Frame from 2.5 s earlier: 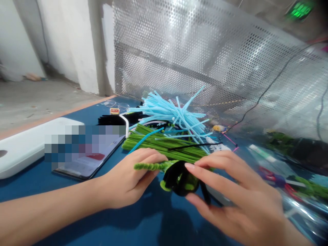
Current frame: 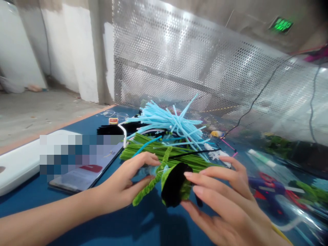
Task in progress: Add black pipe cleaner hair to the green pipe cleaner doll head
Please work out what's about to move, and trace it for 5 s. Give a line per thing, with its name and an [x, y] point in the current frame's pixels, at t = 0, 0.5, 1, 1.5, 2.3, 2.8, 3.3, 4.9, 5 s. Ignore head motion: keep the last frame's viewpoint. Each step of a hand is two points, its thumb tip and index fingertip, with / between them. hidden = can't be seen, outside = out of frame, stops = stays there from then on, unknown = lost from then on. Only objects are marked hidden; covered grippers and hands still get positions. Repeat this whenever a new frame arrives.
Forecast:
green and blue pipe cleaner doll with black hair: [167, 180] [167, 179] [168, 177] [171, 177] [156, 147] [159, 154] [162, 174] [164, 179] [164, 179]
left hand: [150, 174]/[159, 167] [151, 174]/[159, 168] [152, 176]/[161, 170] [153, 178]/[159, 171] [146, 153]/[145, 147] [145, 158]/[147, 153] [146, 174]/[155, 168] unknown
right hand: [188, 198]/[192, 198] [188, 195]/[187, 191] [191, 183]/[189, 193] [199, 205]/[188, 188] [205, 233]/[190, 212] unknown

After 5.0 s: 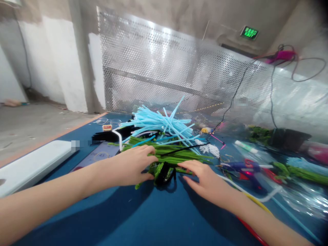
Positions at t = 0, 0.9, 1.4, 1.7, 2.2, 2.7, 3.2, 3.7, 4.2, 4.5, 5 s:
green and blue pipe cleaner doll with black hair: [160, 172] [162, 171] [163, 172] [161, 170] [156, 171] [156, 171] [156, 171] [161, 172] [161, 179] [162, 182] [162, 183]
left hand: [151, 175]/[156, 164] [161, 177]/[165, 175] [164, 180]/[168, 178] [162, 177]/[165, 181] [172, 117]/[169, 125] [217, 115]/[214, 123] [174, 116]/[168, 123] [154, 170]/[158, 162] [156, 184]/[161, 177] [155, 188]/[163, 181] [155, 187]/[162, 182]
right hand: [186, 176]/[177, 166] [181, 179]/[176, 170] [182, 177]/[177, 170] [182, 176]/[178, 169] [185, 174]/[180, 167] [188, 167]/[179, 153] [216, 151]/[211, 153] [180, 184]/[179, 165] [182, 190]/[177, 173] [180, 192]/[176, 178] [175, 192]/[171, 178]

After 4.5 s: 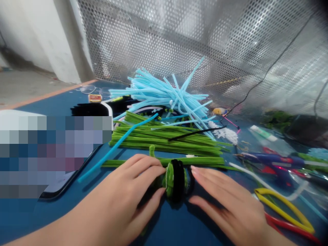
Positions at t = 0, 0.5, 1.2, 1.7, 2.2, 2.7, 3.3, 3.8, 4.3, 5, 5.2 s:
green and blue pipe cleaner doll with black hair: [170, 180] [171, 182] [170, 183] [170, 184] [169, 187] [171, 197] [171, 197] [171, 196] [171, 186] [173, 186] [173, 183]
left hand: [161, 189]/[172, 178] [162, 188]/[170, 179] [162, 189]/[167, 176] [165, 203]/[169, 176] [165, 203]/[173, 170] [170, 203]/[184, 185] [171, 205]/[184, 187] [173, 204]/[185, 184] [171, 205]/[189, 197] [169, 208]/[188, 209] [171, 208]/[184, 208]
right hand: [198, 196]/[193, 177] [191, 194]/[186, 177] [194, 197]/[185, 179] [191, 198]/[187, 184] [193, 199]/[186, 186] [191, 200]/[184, 185] [191, 200]/[184, 185] [188, 201]/[185, 184] [189, 203]/[190, 179] [197, 201]/[190, 185] [198, 197]/[190, 182]

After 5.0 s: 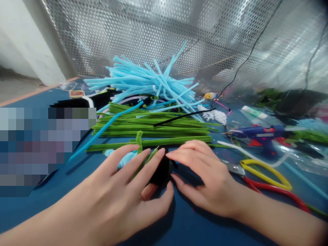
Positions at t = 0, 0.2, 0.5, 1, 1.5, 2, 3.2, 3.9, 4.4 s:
green and blue pipe cleaner doll with black hair: [154, 163] [154, 160] [154, 161] [152, 161] [149, 173] [143, 177] [141, 168] [145, 168] [144, 170]
left hand: [149, 181]/[169, 181] [151, 180]/[166, 181] [152, 182]/[167, 181] [154, 188]/[165, 183] [135, 187]/[152, 187] [133, 185]/[154, 168] [131, 194]/[140, 197] unknown
right hand: [178, 173]/[168, 158] [179, 170]/[168, 155] [180, 169]/[167, 158] [180, 168]/[165, 159] [177, 173]/[165, 164] [165, 195]/[164, 171] [176, 182]/[158, 176] [180, 179]/[167, 168] [180, 178]/[162, 172]

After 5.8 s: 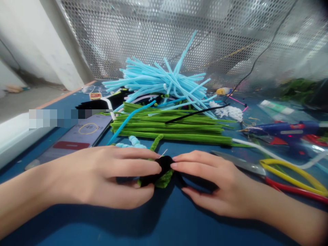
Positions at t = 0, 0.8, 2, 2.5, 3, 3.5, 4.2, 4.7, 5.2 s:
green and blue pipe cleaner doll with black hair: [156, 167] hidden hidden [165, 168] [163, 164] hidden hidden hidden hidden

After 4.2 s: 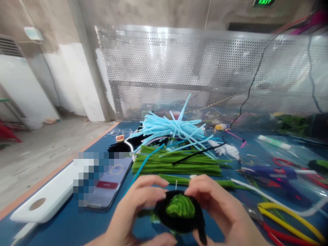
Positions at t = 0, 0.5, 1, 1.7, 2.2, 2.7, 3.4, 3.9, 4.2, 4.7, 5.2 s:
green and blue pipe cleaner doll with black hair: [178, 210] [189, 165] [206, 138] [195, 139] [191, 151] [183, 161] [195, 165] [196, 173] [195, 168] [196, 170] [198, 165]
left hand: [167, 237]/[163, 194] [184, 178]/[186, 158] [199, 148]/[212, 129] [193, 145]/[196, 131] [192, 142]/[188, 135] [183, 153]/[180, 147] [197, 175]/[187, 159] [194, 191]/[194, 171] [192, 188]/[195, 179] [198, 190]/[197, 160] [189, 168]/[196, 155]
right hand: [192, 234]/[188, 201] [200, 182]/[199, 157] [213, 151]/[224, 130] [203, 148]/[207, 132] [199, 140]/[199, 136] [188, 150]/[189, 147] [202, 169]/[203, 156] [209, 184]/[207, 168] [215, 187]/[208, 177] [214, 183]/[211, 168] [209, 174]/[206, 159]

